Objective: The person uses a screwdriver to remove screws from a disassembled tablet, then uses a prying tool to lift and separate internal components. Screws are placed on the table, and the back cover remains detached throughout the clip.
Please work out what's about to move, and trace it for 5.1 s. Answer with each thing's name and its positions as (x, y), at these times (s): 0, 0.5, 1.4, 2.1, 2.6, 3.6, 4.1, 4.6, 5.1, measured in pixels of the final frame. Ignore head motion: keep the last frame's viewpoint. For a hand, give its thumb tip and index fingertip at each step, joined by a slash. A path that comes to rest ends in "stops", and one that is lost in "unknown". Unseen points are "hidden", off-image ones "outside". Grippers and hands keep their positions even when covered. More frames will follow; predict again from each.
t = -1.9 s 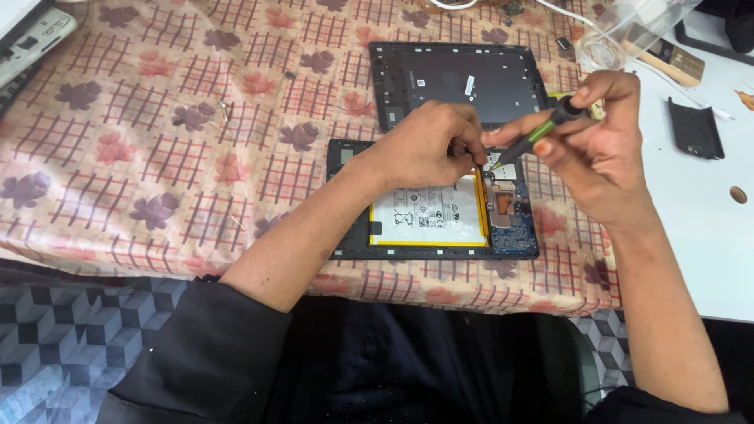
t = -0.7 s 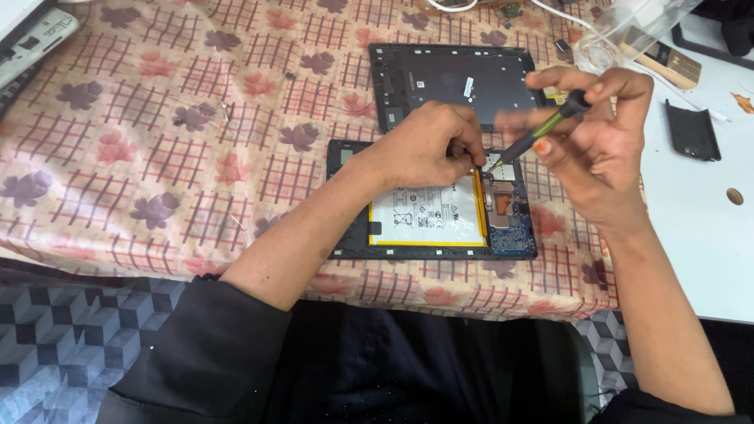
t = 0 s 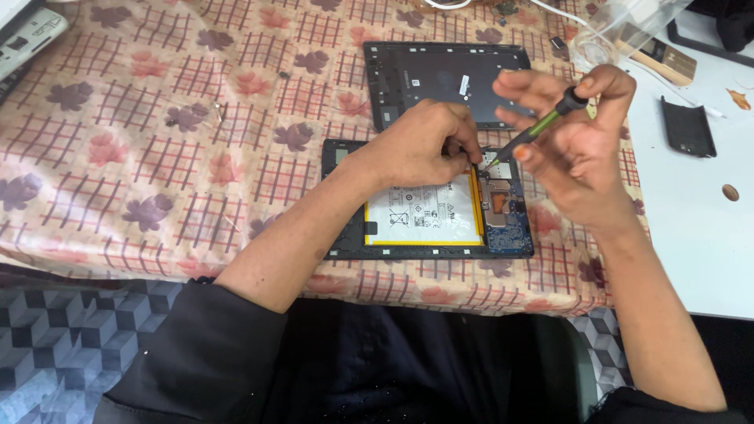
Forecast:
green and black precision screwdriver: (540, 126) (539, 121) (542, 121) (561, 94) (539, 81) (543, 80) (622, 121) (598, 136) (575, 173)
left hand: (461, 163)/(476, 160) (441, 118)/(457, 102) (429, 131)/(441, 133) (438, 132)/(441, 132) (439, 128)/(438, 130) (438, 128)/(438, 130) (478, 182)/(481, 166) (488, 208)/(494, 193) (488, 207)/(493, 194)
right hand: (513, 141)/(575, 93) (529, 129)/(593, 87) (515, 137)/(576, 88) (533, 110)/(617, 72) (522, 94)/(592, 73) (524, 90)/(596, 72) (608, 133)/(691, 79) (587, 146)/(656, 102) (576, 184)/(617, 118)

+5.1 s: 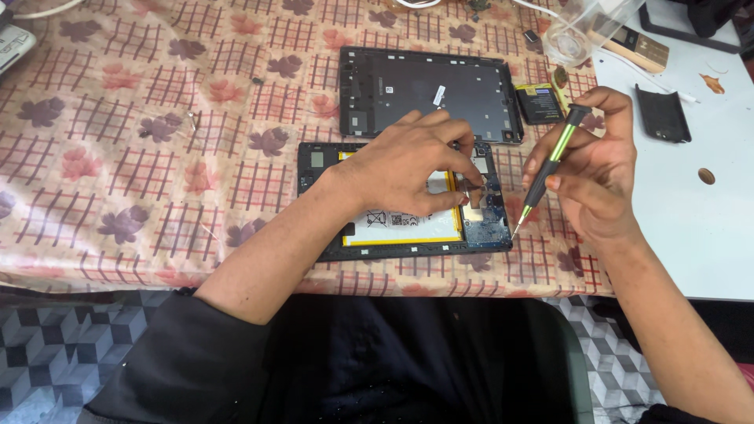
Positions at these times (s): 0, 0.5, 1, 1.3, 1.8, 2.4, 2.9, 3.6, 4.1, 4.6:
green and black precision screwdriver: (550, 166) (529, 166) (560, 115) stops
left hand: (466, 204)/(471, 190) (461, 204)/(472, 188) (454, 168)/(457, 158) (456, 174)/(460, 158) (453, 170)/(457, 160) (454, 168)/(459, 158) (454, 169)/(458, 158) (456, 169)/(463, 152) (460, 175)/(478, 134) (477, 187)/(483, 147)
right hand: (551, 177)/(588, 109) (524, 179)/(573, 116) (555, 123)/(615, 93) (555, 119)/(615, 96) (554, 119)/(616, 95) (553, 119)/(613, 95) (556, 119)/(613, 96) (556, 119)/(615, 94) (554, 122)/(609, 92) (555, 120)/(609, 92)

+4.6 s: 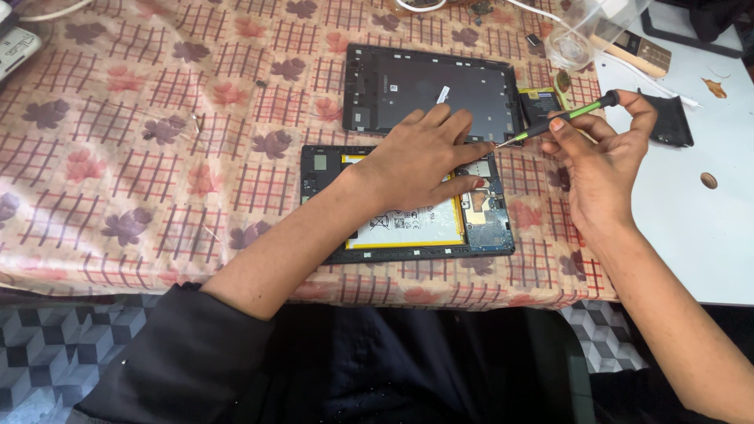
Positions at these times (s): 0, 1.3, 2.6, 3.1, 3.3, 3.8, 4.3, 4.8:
green and black precision screwdriver: (560, 119) (548, 91) (556, 105) (554, 99) (547, 98) (559, 106) (541, 103) (544, 104)
left hand: (480, 189)/(487, 149) (480, 187)/(479, 144) (468, 175)/(467, 149) (469, 175)/(468, 149) (465, 164)/(467, 144) (414, 118)/(426, 109) (391, 103)/(401, 87) (361, 63)/(368, 47)
right hand: (558, 123)/(611, 96) (532, 107)/(598, 54) (546, 96)/(605, 60) (529, 101)/(596, 55) (546, 102)/(607, 59) (541, 100)/(608, 69) (521, 116)/(592, 59) (523, 117)/(585, 77)

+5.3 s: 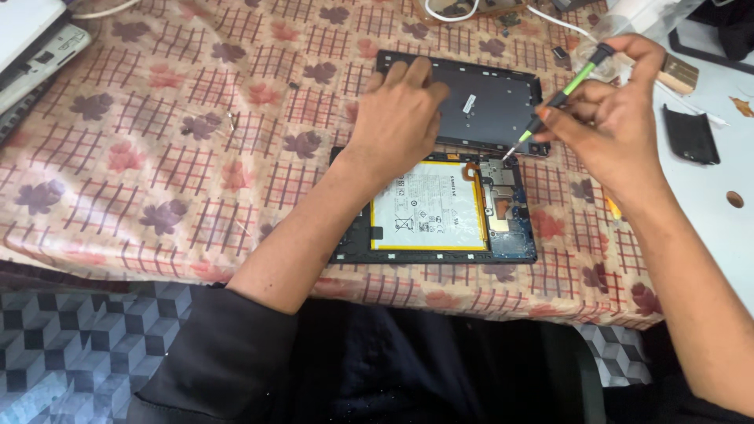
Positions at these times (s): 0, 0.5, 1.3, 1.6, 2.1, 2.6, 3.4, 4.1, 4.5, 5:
green and black precision screwdriver: (560, 99) (531, 59) (545, 60) (604, 129) (559, 167) (556, 172) (559, 172) (558, 171) (575, 172) (566, 178)
left hand: (429, 117)/(440, 95) (436, 128)/(450, 109) (442, 134)/(456, 129) (481, 167)/(481, 163) (485, 189)/(487, 175) (485, 188)/(487, 175) (485, 188)/(487, 175) (502, 240)/(527, 194) (501, 240)/(537, 165) (501, 224)/(535, 163)
right hand: (552, 112)/(608, 54) (526, 71)/(582, 22) (539, 77)/(605, 21) (586, 139)/(658, 90) (544, 181)/(603, 124) (543, 184)/(602, 130) (546, 184)/(607, 133) (545, 184)/(610, 132) (559, 179)/(635, 131) (547, 189)/(619, 141)

